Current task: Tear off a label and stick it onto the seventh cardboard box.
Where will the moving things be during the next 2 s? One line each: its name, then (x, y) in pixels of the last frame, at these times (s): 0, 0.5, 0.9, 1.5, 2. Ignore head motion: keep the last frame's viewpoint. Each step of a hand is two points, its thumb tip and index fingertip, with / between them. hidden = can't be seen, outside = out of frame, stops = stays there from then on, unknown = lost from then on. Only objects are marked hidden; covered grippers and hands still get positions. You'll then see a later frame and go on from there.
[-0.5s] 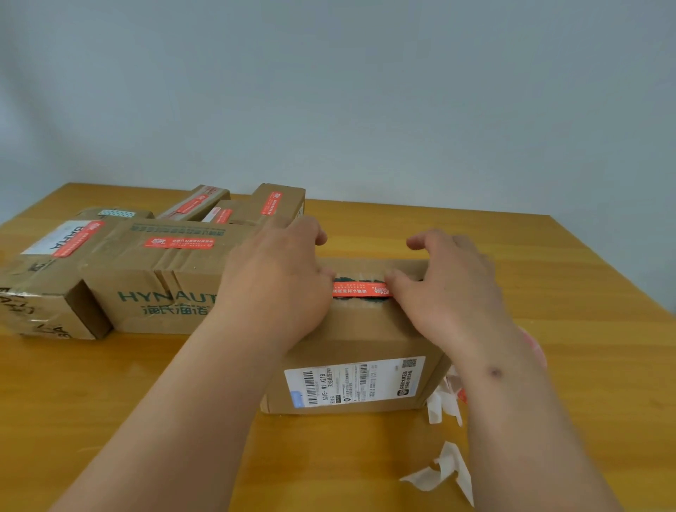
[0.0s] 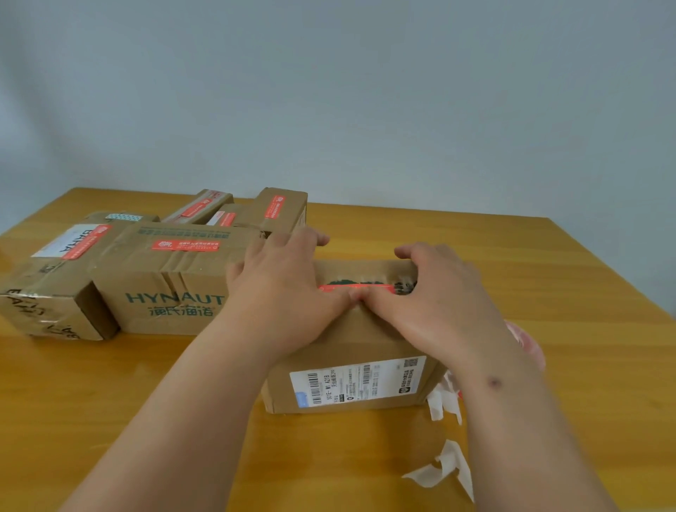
cardboard box with white shipping label and red sticker: (355, 338) (355, 336) (354, 336) (355, 337) (341, 288)
left hand: (356, 280)/(329, 230) (293, 282)/(314, 231) (327, 267)/(317, 224) (321, 280)/(295, 247) (330, 331)/(305, 275)
right hand: (367, 280)/(391, 240) (402, 280)/(395, 258) (396, 260)/(404, 246) (374, 336)/(400, 261) (379, 296)/(395, 226)

